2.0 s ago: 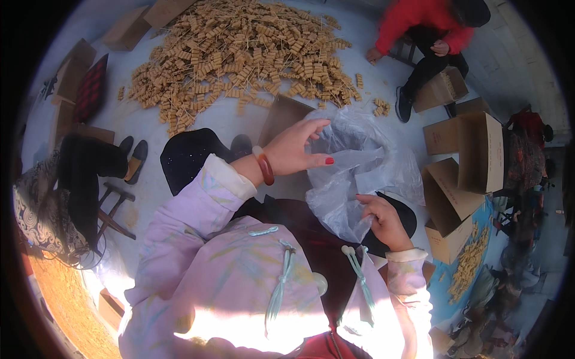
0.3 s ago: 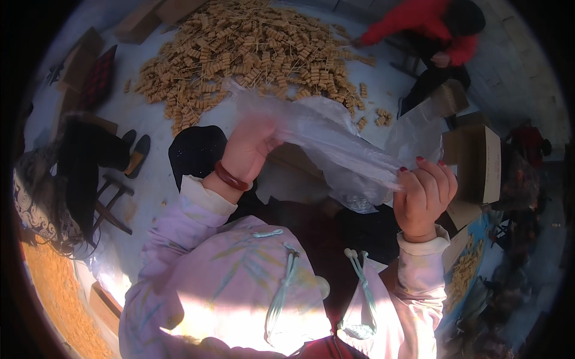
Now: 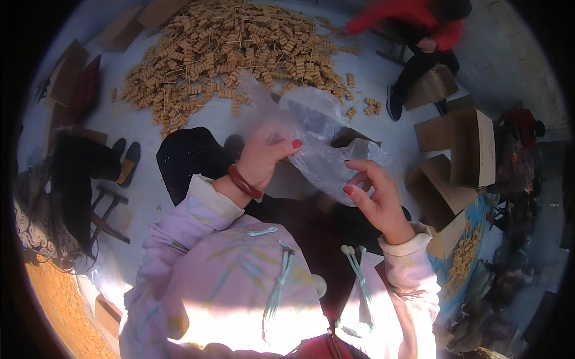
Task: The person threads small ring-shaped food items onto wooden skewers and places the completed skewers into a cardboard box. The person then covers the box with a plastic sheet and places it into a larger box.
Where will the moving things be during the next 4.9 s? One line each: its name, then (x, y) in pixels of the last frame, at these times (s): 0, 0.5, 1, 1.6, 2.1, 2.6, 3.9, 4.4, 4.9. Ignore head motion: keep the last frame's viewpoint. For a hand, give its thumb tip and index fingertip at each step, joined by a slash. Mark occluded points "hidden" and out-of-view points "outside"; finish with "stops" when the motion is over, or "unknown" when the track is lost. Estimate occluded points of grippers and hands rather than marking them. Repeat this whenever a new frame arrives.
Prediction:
clear plastic bag: (319, 144) (326, 150) (329, 153) (327, 161) (284, 161) (296, 153) (351, 83) (327, 159) (317, 165)
left hand: (293, 143)/(292, 129) (265, 161)/(258, 157) (306, 157)/(310, 114) (306, 129)/(308, 118) (203, 139)/(222, 130) (212, 126)/(218, 134) (240, 98)/(242, 88) (231, 174)/(237, 167) (239, 174)/(254, 162)
right hand: (341, 194)/(347, 171) (393, 137)/(390, 134) (360, 115)/(357, 109) (358, 139)/(368, 113) (349, 215)/(357, 188) (405, 159)/(401, 151) (412, 169)/(425, 154) (424, 205)/(423, 193) (372, 224)/(370, 210)

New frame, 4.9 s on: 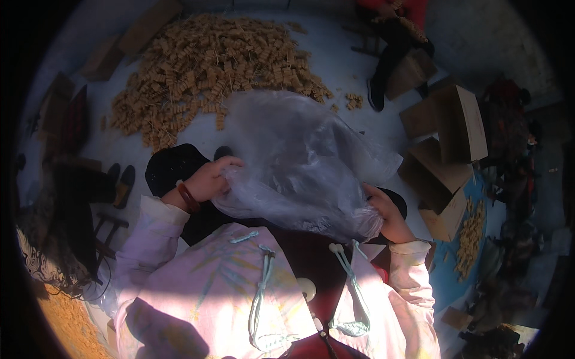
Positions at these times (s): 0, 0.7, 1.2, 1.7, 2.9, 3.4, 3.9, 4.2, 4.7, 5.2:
clear plastic bag: (301, 163) (296, 155) (293, 169) (299, 162) (300, 132) (295, 146) (301, 132) (304, 141) (299, 154) (298, 142)
left hand: (228, 182)/(240, 169) (277, 133)/(275, 132) (273, 152)/(268, 156) (283, 132)/(279, 133) (231, 96)/(234, 97) (236, 122)/(234, 128) (245, 127)/(246, 114) (236, 141)/(235, 138) (234, 171)/(233, 171) (236, 167)/(236, 165)
right hand: (365, 215)/(361, 201) (311, 153)/(307, 149) (315, 159)/(313, 156) (325, 148)/(323, 143) (371, 126)/(372, 132) (361, 152)/(362, 154) (361, 150)/(361, 144) (368, 185)/(369, 183) (354, 195)/(354, 195) (340, 181)/(338, 177)

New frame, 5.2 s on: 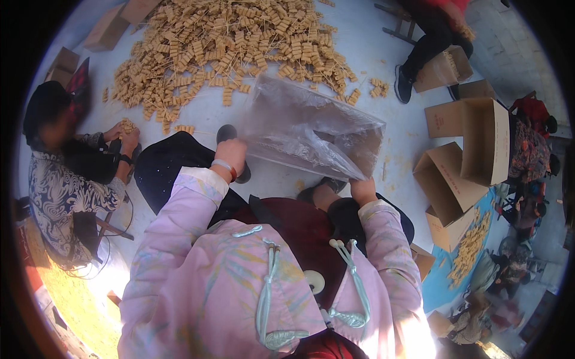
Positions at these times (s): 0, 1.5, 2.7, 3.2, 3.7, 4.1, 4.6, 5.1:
left hand: (239, 152)/(240, 150) (299, 172)/(298, 161) (248, 118)/(239, 115) (285, 176)/(279, 163) (276, 172)/(282, 164) (283, 175)/(281, 162) (270, 72)/(263, 67) (240, 67)/(249, 73)
right hand: (351, 177)/(349, 172) (312, 156)/(312, 148) (368, 146)/(374, 144) (295, 144)/(297, 142) (282, 133)/(286, 123) (286, 145)/(288, 139) (385, 109)/(381, 109) (390, 106)/(375, 109)

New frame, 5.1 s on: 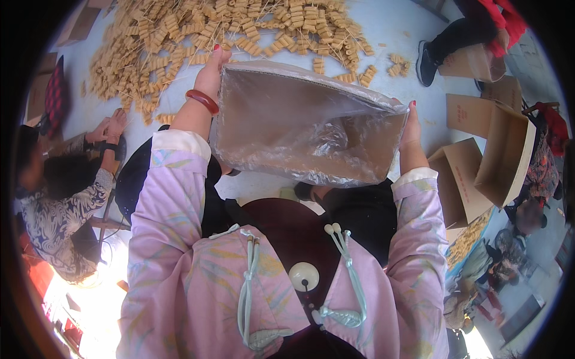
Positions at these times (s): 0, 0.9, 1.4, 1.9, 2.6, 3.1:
left hand: (216, 49)/(232, 53) (273, 112)/(263, 92) (272, 73)/(307, 90) (255, 92)/(343, 98) (263, 90)/(276, 76) (277, 113)/(290, 94)
right hand: (414, 102)/(394, 99) (319, 142)/(319, 127) (343, 126)/(344, 96) (293, 173)/(308, 124) (338, 320)/(340, 304) (333, 322)/(338, 299)

